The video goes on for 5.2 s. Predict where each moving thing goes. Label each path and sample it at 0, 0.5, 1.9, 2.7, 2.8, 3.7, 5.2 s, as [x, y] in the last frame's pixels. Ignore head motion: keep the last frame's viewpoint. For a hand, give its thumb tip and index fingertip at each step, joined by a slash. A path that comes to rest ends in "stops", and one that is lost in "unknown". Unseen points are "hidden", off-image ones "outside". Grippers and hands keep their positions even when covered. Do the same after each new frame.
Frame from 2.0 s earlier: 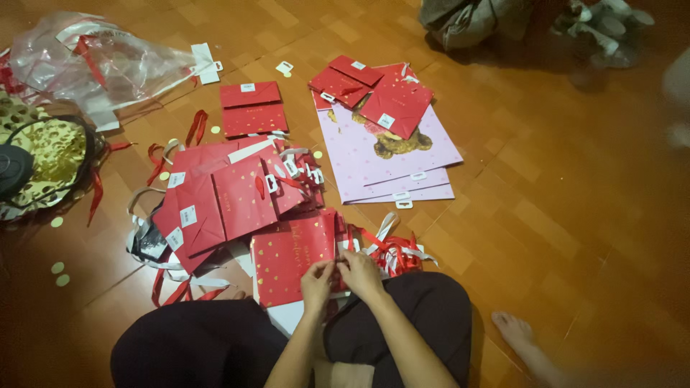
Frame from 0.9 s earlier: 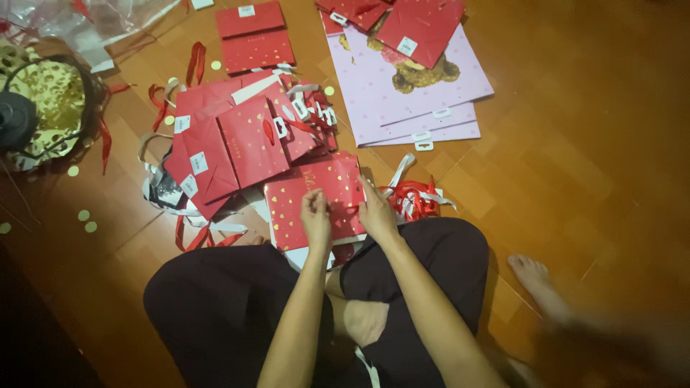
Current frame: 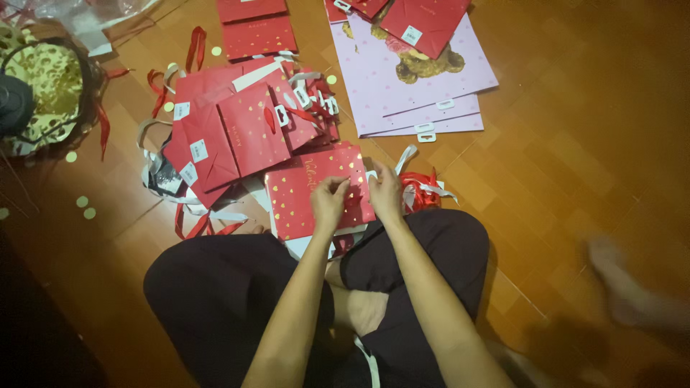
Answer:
red ribbon handle: [349, 194] [354, 177] [352, 185] [378, 179] [373, 185] hidden hidden
left hand: [346, 183]/[344, 181] [350, 179]/[347, 176] [355, 183]/[349, 186] [350, 181]/[344, 185] [349, 181]/[343, 184] [363, 190]/[349, 190] [347, 187]/[337, 186]
right hand: [371, 178]/[376, 164] [364, 185]/[362, 167] [361, 184]/[361, 180] [417, 163]/[414, 162] [401, 165]/[401, 162] [352, 196]/[354, 192] [348, 198]/[344, 188]

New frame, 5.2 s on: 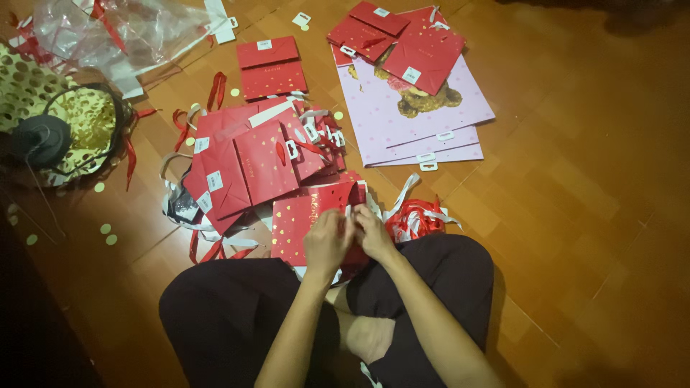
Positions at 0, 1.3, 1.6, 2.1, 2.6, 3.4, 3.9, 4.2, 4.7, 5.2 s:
red gift bag with gold hearts: [316, 221] [330, 294] [325, 221] [336, 209] [324, 205] [332, 206] [338, 196] [339, 195] [341, 183] [359, 205]
red ribbon handle: hidden hidden hidden hidden hidden [373, 216] [366, 220] [368, 220] [372, 220] [344, 203]
left hand: [350, 219]/[341, 218] [374, 234]/[361, 225] [372, 215]/[353, 214] [374, 215]/[367, 213] [358, 211]/[355, 207] [356, 212]/[360, 215] [356, 212]/[361, 212] [359, 210]/[365, 205] [366, 209]/[366, 207] [277, 194]/[286, 194]
right hand: [353, 229]/[349, 220] [386, 220]/[386, 210] [377, 225]/[371, 219] [420, 180]/[423, 175] [430, 189]/[435, 187] [377, 210]/[375, 207] [371, 212]/[371, 208] [370, 211]/[373, 210] [379, 212]/[381, 203] [394, 209]/[395, 214]

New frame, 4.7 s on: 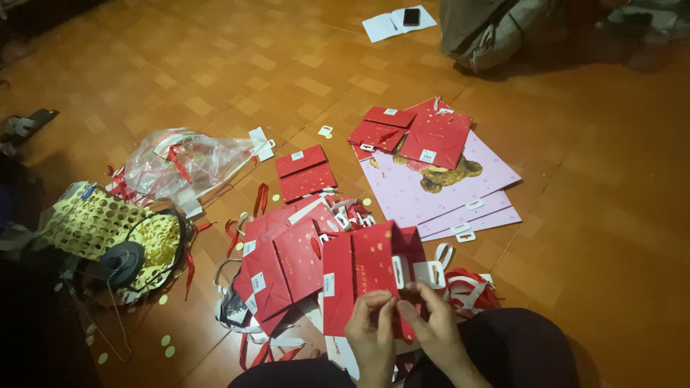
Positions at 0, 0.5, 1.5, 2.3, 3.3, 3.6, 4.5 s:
red gift bag with gold hearts: [361, 278] [384, 297] [394, 288] [355, 312] [357, 313] [356, 313] [359, 297]
red ribbon handle: [397, 313] [365, 298] [388, 296] [386, 294] [390, 302] [391, 300] [389, 281]
left hand: [389, 302]/[388, 300] [301, 297]/[309, 296] [383, 281]/[381, 279] [381, 289]/[381, 285] [388, 295]/[381, 294] [401, 302]/[378, 289] [349, 292]/[347, 297]
right hand: [401, 303]/[403, 293] [419, 298]/[421, 303] [411, 314]/[423, 314] [398, 293]/[388, 284] [395, 298]/[390, 294] [397, 298]/[394, 298] [428, 275]/[422, 278]

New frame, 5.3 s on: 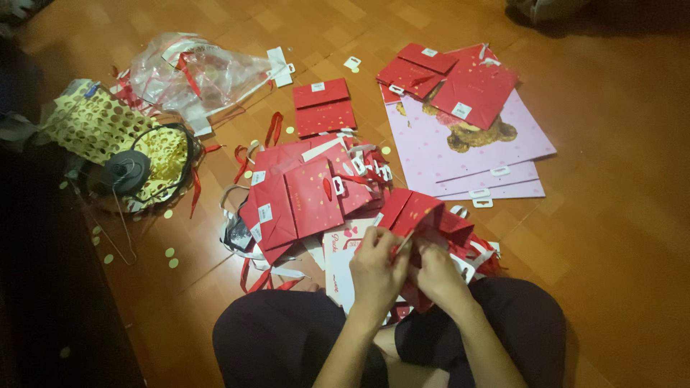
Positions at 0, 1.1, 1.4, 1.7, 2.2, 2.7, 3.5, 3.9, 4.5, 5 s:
red gift bag with gold hearts: [415, 237] [396, 239] [403, 236] [384, 186] [349, 191] stops
white and red 'Packed with Love' gift bag: [350, 257] [350, 257] [350, 257] [350, 257] [374, 250] [376, 253] [374, 250] stops
white card sheet: [344, 278] [344, 278] [344, 278] [344, 278] [358, 280] [368, 280] [348, 274] stops
red ribbon handle: hidden hidden [435, 238] [431, 192] [388, 191] stops
white ribbon handle: [459, 212] [459, 212] [459, 212] [459, 212] [459, 212] [455, 219] [432, 225] [433, 223] [426, 229] [434, 226]
left hand: [408, 246]/[400, 243] [412, 247]/[409, 232] [378, 239]/[382, 230] [364, 249]/[357, 241] [412, 282]/[403, 253] [406, 286]/[386, 252] [417, 268]/[406, 242] [411, 261]/[414, 257] [409, 265]/[405, 260] [431, 277]/[405, 246]
right hand: [407, 265]/[413, 247] [419, 265]/[439, 235] [438, 260]/[454, 233] [424, 213]/[446, 186] [457, 215]/[458, 206] [441, 244]/[435, 238] [444, 226]/[431, 226] [431, 231]/[425, 227] [414, 262]/[409, 256] [432, 242]/[436, 242]

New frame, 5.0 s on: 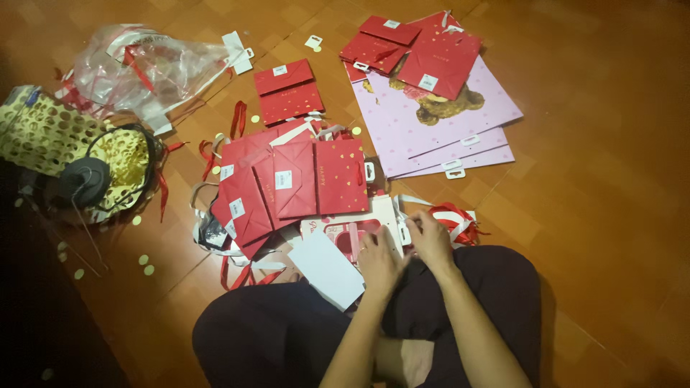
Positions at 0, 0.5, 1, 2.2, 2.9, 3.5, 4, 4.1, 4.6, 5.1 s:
white ribbon handle: [403, 207] [398, 207] [402, 210] [362, 240] [370, 215] [366, 214] [367, 219] [367, 221] [395, 220] hidden
left hand: [409, 256]/[381, 228] [387, 254]/[379, 251] [377, 244]/[380, 246] [320, 221]/[325, 219] [371, 224]/[371, 222] [371, 223]/[370, 222] [376, 226]/[373, 228] [381, 227]/[376, 229] [372, 228]/[369, 232] [377, 229]/[372, 219]
right hand: [407, 222]/[410, 221] [400, 223]/[401, 219] [388, 244]/[389, 239] [392, 236]/[396, 225] [390, 239]/[383, 221] [382, 228]/[378, 219] [383, 227]/[383, 223] [384, 228]/[384, 223] [433, 205]/[430, 204] [388, 247]/[379, 229]

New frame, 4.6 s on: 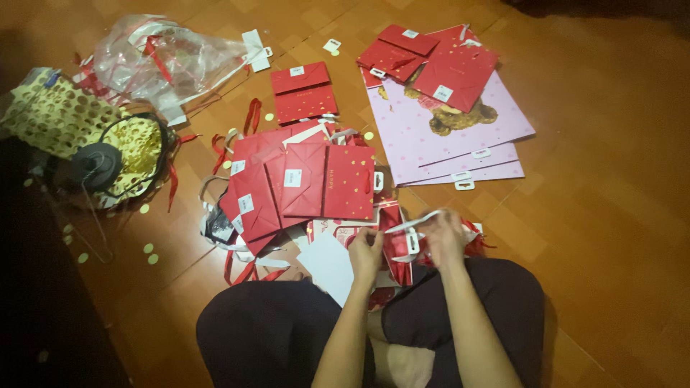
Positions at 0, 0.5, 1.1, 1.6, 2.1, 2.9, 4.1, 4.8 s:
white and red 'Packed with Love' gift bag: [356, 244] [356, 241] [369, 233] [367, 223] [371, 231] [356, 244] [354, 234] [360, 240]
left hand: [382, 232]/[377, 235] [387, 233]/[383, 222] [381, 230]/[378, 216] [392, 241]/[394, 234] [378, 215]/[380, 206] [403, 247]/[390, 237] [383, 244]/[382, 245] [395, 253]/[393, 251]
right hand: [443, 213]/[440, 212] [395, 252]/[388, 233] [394, 262]/[391, 238] [416, 243]/[405, 232] [427, 228]/[424, 232] [464, 204]/[468, 206] [393, 247]/[396, 245] [403, 249]/[406, 238]

